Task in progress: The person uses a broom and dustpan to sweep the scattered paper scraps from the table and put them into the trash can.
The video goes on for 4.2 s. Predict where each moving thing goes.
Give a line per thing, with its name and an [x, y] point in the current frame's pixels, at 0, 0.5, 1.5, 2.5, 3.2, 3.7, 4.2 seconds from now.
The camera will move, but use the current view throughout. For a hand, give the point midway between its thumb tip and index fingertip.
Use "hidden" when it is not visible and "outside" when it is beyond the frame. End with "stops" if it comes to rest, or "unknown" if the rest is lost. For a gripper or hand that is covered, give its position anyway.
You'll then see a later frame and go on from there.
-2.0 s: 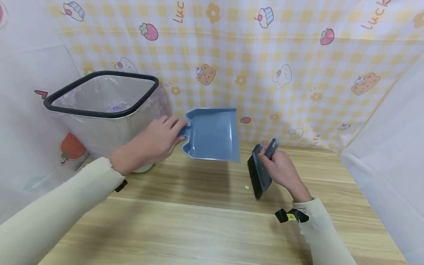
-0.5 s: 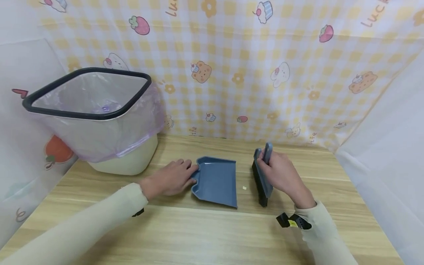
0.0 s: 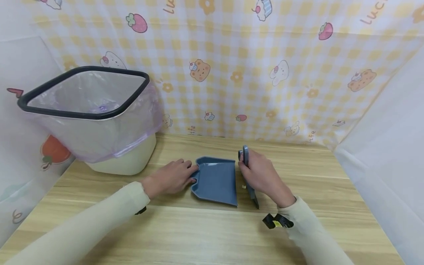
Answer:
blue plastic dustpan: [216, 181] [214, 181] [222, 166] [209, 106] [127, 79] [91, 71] hidden
blue hand brush with black bristles: [248, 179] [232, 175] [260, 174] [261, 179] stops
small pale paper scrap: [244, 187] [230, 190] [221, 181] hidden hidden [106, 89] hidden
left hand: [193, 176] [193, 176] [197, 159] [174, 95] [85, 77] [43, 71] unknown
right hand: [241, 163] [225, 160] [257, 158] [258, 163] stops

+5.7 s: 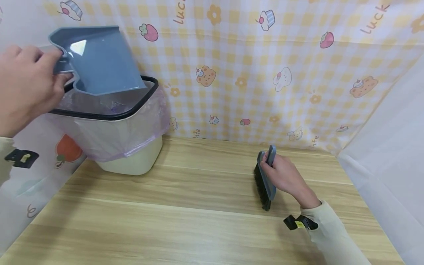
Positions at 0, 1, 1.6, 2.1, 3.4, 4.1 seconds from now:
blue plastic dustpan: [101, 61] [142, 70] [193, 109] [215, 142] [225, 178] [226, 179]
left hand: [52, 60] [104, 75] [159, 110] [185, 140] [201, 173] [204, 173]

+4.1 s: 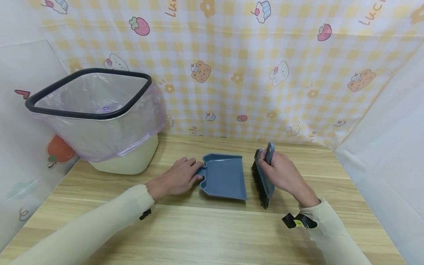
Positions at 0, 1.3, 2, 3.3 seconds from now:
blue hand brush with black bristles: [264, 178] [262, 178] [264, 176] [231, 180]
right hand: [259, 162] [257, 161] [257, 161] [228, 193]

